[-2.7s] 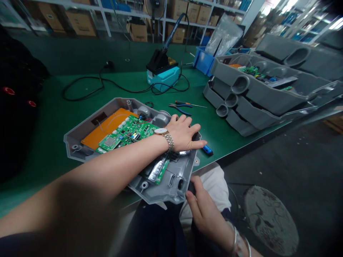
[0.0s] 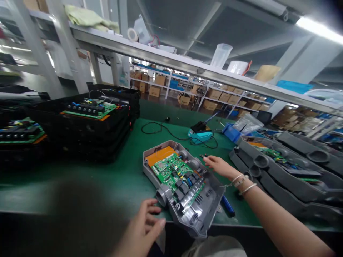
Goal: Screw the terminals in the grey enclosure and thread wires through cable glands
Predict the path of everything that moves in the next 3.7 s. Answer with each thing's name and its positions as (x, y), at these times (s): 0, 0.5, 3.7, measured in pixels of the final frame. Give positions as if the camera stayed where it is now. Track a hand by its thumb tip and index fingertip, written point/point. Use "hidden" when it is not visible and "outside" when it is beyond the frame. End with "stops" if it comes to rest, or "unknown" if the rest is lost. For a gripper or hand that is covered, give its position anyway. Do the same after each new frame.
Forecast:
grey enclosure with circuit board: (181, 184) (180, 186) (226, 171)
left hand: (162, 214)/(155, 203) (168, 211)/(163, 203) (171, 177)/(172, 167)
right hand: (202, 157)/(203, 164) (186, 158)/(190, 166) unknown

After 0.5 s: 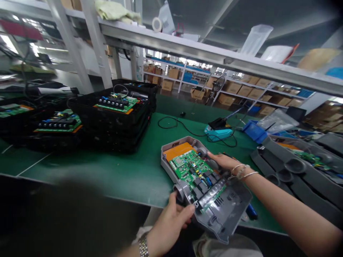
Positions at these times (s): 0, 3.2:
grey enclosure with circuit board: (201, 182) (257, 173)
left hand: (192, 204)/(182, 195) (193, 173)/(194, 162)

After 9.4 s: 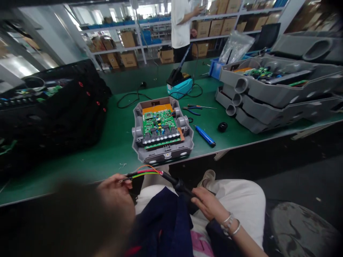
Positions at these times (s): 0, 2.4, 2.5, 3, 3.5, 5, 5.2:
black cable with gland and coloured wires: (169, 178) (180, 192) (190, 193) (192, 180) (193, 178) (189, 172) (189, 172)
left hand: (109, 189)/(112, 182) (180, 183)/(191, 189) (189, 183)/(197, 184) (195, 163)/(196, 177) (194, 160)/(196, 176) (192, 158)/(196, 165) (195, 161)/(196, 162)

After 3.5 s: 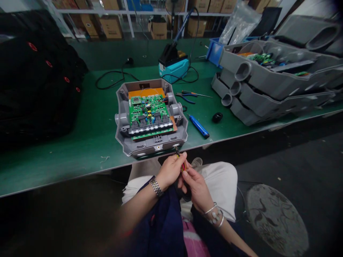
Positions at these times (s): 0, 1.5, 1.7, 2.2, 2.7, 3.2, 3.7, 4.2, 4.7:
black cable with gland and coloured wires: (184, 171) (181, 166) (180, 165) (181, 166) (182, 170) (181, 172) (179, 171) (182, 168) (185, 167)
left hand: (187, 153)/(187, 169) (185, 151)/(188, 158) (188, 154)/(189, 155) (183, 149)/(186, 152) (179, 149)/(186, 149) (177, 146)/(187, 153) (177, 148)/(186, 154) (155, 129)/(159, 125) (169, 144)/(178, 139)
right hand: (182, 171)/(178, 175) (179, 162)/(177, 167) (179, 163)/(176, 163) (181, 161)/(177, 167) (182, 158)/(178, 164) (180, 159)/(176, 165) (178, 160)/(174, 166) (181, 156)/(176, 162) (184, 156)/(180, 163)

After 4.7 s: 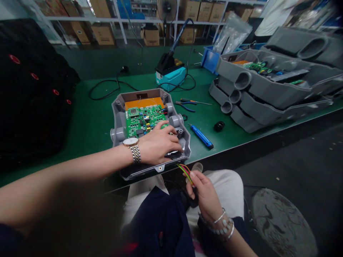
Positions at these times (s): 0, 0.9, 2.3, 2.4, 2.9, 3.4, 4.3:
grey enclosure with circuit board: (149, 133) (151, 141) (148, 138) (147, 138) (147, 139) (147, 137) (146, 130)
black cable with gland and coloured wires: (192, 184) (195, 190) (188, 179) (187, 179) (190, 179) (190, 178) (187, 166)
left hand: (174, 160)/(183, 153) (181, 162)/(178, 162) (180, 166)/(179, 162) (180, 165)/(181, 162) (181, 161)/(185, 160) (178, 151)/(182, 150) (182, 151)/(193, 133)
right hand: (190, 172)/(186, 179) (193, 178)/(189, 187) (189, 172)/(190, 183) (188, 171)/(189, 182) (184, 186)/(191, 177) (196, 200)/(195, 188) (190, 175)/(188, 175)

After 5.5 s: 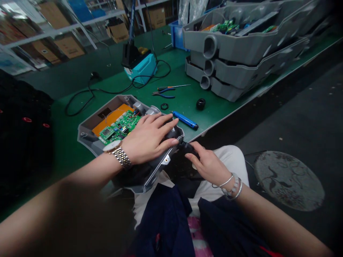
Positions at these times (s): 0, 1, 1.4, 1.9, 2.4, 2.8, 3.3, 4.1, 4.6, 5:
grey enclosure with circuit board: (130, 141) (123, 138) (121, 140) (118, 139) (119, 146) (116, 148) (120, 151) (134, 132) (140, 135) (142, 135)
black cable with gland and coloured wires: (186, 148) (185, 149) (184, 149) (182, 146) (184, 152) (188, 153) (190, 156) (179, 146) stops
left hand: (178, 142)/(179, 121) (167, 162)/(178, 121) (167, 161)/(176, 121) (166, 159)/(178, 125) (160, 179)/(181, 131) (158, 179)/(176, 127) (159, 177)/(173, 127) (159, 169)/(175, 122) (158, 174)/(177, 121) (157, 175)/(177, 122)
right hand: (187, 154)/(187, 150) (185, 155)/(188, 154) (183, 154)/(185, 154) (182, 150)/(186, 151) (184, 156)/(187, 156) (184, 157)/(188, 156) (184, 158)/(187, 160) (179, 150)/(185, 153) (179, 150)/(187, 151) (181, 150)/(187, 151)

